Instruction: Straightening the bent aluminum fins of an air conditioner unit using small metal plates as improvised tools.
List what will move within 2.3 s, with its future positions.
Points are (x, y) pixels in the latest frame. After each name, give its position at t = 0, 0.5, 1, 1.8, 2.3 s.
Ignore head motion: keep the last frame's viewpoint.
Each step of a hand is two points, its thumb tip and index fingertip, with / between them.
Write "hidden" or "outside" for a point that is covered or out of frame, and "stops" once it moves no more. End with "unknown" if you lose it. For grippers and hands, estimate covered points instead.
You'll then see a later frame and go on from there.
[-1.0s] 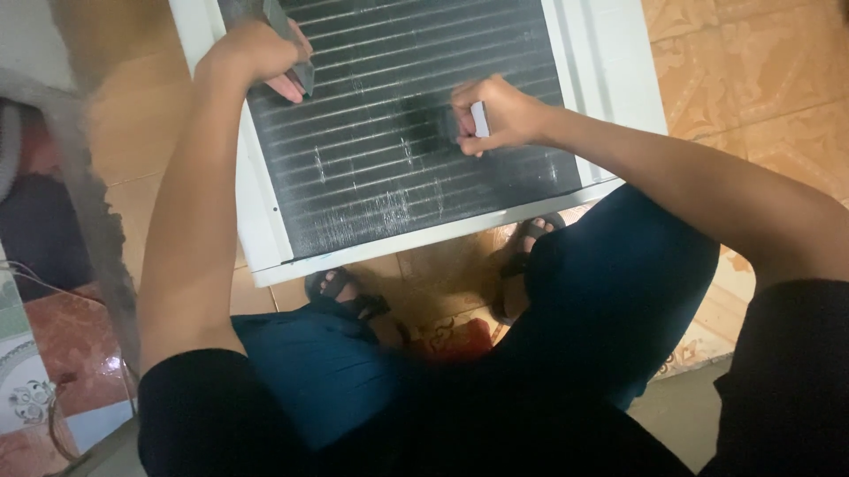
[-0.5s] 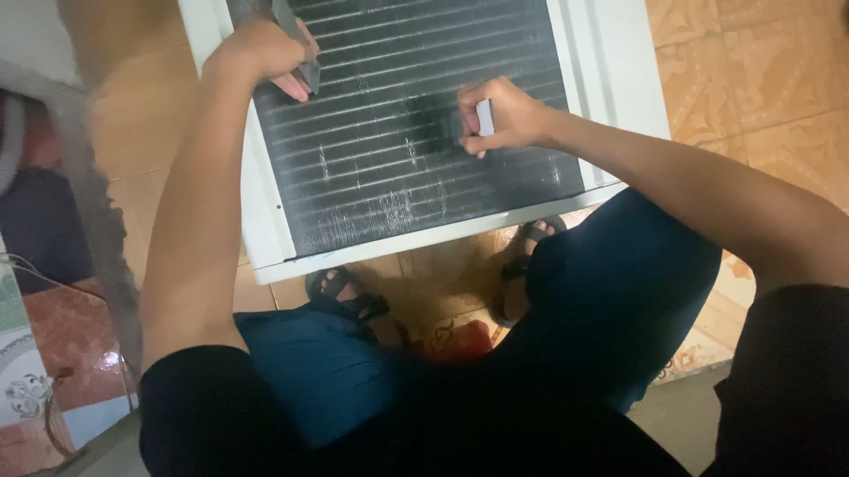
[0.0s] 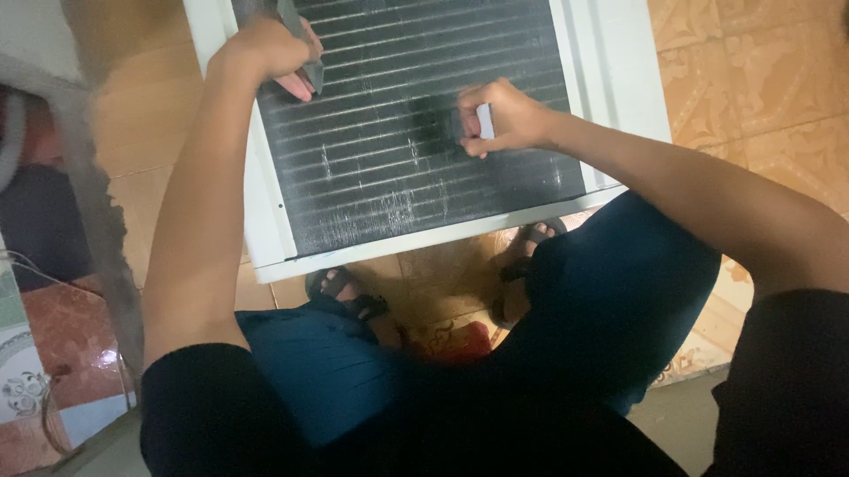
small shiny metal plate: (483, 122) (471, 100) (457, 77) (467, 86) (461, 91)
left hand: (308, 41)/(314, 47) (304, 39)/(303, 78) (309, 49)/(310, 75) (306, 45)/(309, 82) (298, 57)/(321, 65)
right hand: (467, 149)/(482, 136) (462, 134)/(472, 118) (462, 114)/(462, 86) (453, 109)/(457, 92) (462, 116)/(449, 94)

